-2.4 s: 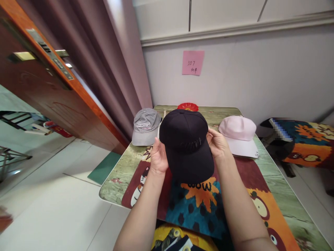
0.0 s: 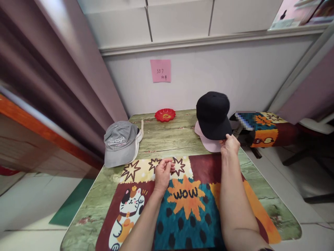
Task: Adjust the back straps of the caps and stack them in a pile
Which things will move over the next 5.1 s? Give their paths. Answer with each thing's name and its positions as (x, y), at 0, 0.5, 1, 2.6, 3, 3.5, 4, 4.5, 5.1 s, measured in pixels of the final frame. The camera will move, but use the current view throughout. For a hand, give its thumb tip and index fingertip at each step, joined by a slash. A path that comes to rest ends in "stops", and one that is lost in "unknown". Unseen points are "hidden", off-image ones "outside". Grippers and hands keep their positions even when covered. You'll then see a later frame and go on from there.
black baseball cap: (213, 115) (215, 121) (214, 129) (211, 129) (212, 131) stops
gray "Always" baseball cap: (120, 143) (120, 143) (120, 143) (120, 143) (120, 143) (120, 143) (123, 144) (114, 137) (168, 148)
left hand: (173, 162)/(172, 162) (173, 161)/(172, 162) (173, 162)/(172, 162) (173, 164)/(173, 164) (157, 157)/(155, 157) (115, 137)/(112, 139) (114, 134)/(116, 135) (108, 123)/(108, 125) (154, 127)/(153, 131)
right hand: (226, 134)/(227, 132) (230, 136)/(234, 133) (230, 138)/(239, 134) (206, 143)/(222, 135) (200, 132)/(205, 128) (187, 134)/(188, 135) (190, 132)/(191, 132) (180, 137)/(182, 136) (182, 132)/(171, 133)

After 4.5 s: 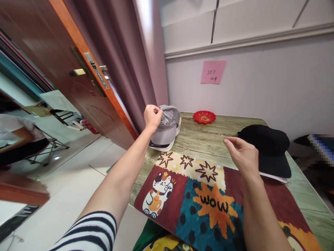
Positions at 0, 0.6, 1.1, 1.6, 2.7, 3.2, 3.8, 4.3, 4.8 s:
gray "Always" baseball cap: (165, 124) (214, 147) (221, 145) (208, 148) (208, 155) (208, 157) (208, 155) (209, 153) (213, 155)
left hand: (160, 112)/(160, 113) (202, 123)/(199, 126) (196, 135)/(211, 141) (184, 132)/(201, 131) (201, 142)/(198, 142) (203, 141)/(201, 142) (204, 137)/(201, 137) (208, 140)/(205, 139) (211, 143)/(212, 142)
right hand: (224, 140)/(224, 140) (230, 135)/(215, 134) (249, 135)/(224, 130) (239, 134)/(226, 131) (221, 141)/(218, 144) (209, 154)/(219, 164) (212, 150)/(212, 146) (215, 140)/(217, 142) (212, 141)/(214, 147)

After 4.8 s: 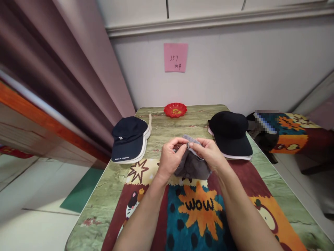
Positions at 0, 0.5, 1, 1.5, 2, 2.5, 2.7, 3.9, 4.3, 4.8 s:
left hand: (188, 145)/(189, 144) (188, 147)/(190, 143) (185, 144)/(181, 139) (190, 145)/(184, 139) (190, 145)/(185, 139) (190, 148)/(187, 141) (190, 149)/(188, 142) (178, 141)/(177, 145) (180, 141)/(176, 146) (187, 145)/(184, 146)
right hand: (188, 144)/(192, 149) (189, 143)/(191, 148) (194, 137)/(195, 144) (189, 139)/(192, 147) (188, 140)/(193, 150) (190, 143)/(194, 151) (189, 143)/(193, 151) (183, 149)/(184, 144) (185, 151)/(181, 146) (191, 141)/(188, 142)

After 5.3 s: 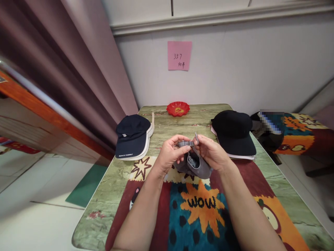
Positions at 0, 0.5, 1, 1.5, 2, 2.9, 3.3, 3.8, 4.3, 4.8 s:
left hand: (192, 147)/(189, 141) (194, 148)/(188, 143) (195, 147)/(189, 143) (199, 145)/(193, 140) (196, 147)/(191, 141) (200, 153)/(196, 146) (200, 154)/(196, 146) (194, 145)/(184, 141) (192, 146)/(183, 142) (189, 142)/(183, 142)
right hand: (197, 135)/(196, 144) (198, 137)/(197, 142) (197, 138)/(198, 140) (198, 136)/(201, 140) (199, 137)/(202, 143) (197, 148)/(200, 150) (196, 147)/(199, 144) (192, 146)/(191, 139) (191, 146)/(191, 138) (189, 146)/(189, 140)

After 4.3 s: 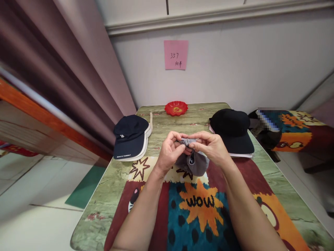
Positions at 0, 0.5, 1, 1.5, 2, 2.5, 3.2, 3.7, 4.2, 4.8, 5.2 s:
gray "Always" baseball cap: (193, 159) (191, 160) (189, 160) (188, 159) (189, 159) (186, 157) (185, 155) (182, 156) (174, 151) (163, 137) (228, 103)
left hand: (189, 146)/(180, 142) (187, 141)/(180, 142) (184, 140)/(181, 145) (179, 140)/(176, 140) (184, 140)/(181, 146) (182, 142)/(180, 145) (173, 143)/(173, 143) (150, 136)/(167, 133) (149, 131)/(161, 125) (142, 131)/(150, 122) (168, 129)/(185, 129)
right hand: (188, 146)/(188, 138) (186, 146)/(186, 139) (186, 145)/(185, 141) (186, 145)/(185, 142) (187, 146)/(188, 154) (189, 139)/(191, 149) (200, 170)/(199, 163) (199, 132)/(197, 131) (198, 129)/(193, 139) (189, 136)/(187, 137) (237, 119)/(239, 113)

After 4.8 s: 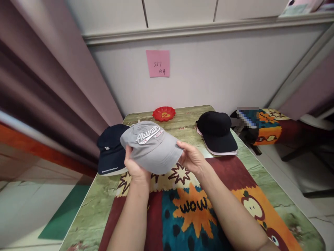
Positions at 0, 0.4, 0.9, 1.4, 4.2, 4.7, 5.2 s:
gray "Always" baseball cap: (151, 146) (208, 108) (217, 125) stops
left hand: (128, 142)/(136, 131) (155, 137)/(173, 135) (169, 143)/(177, 143) (170, 144)/(175, 144) (129, 144)/(117, 141) (111, 148)/(98, 150) (104, 154)/(106, 155)
right hand: (176, 143)/(175, 143) (219, 122)/(220, 116) (232, 133)/(230, 131) (236, 135)/(247, 136) (203, 130)/(201, 128) stops

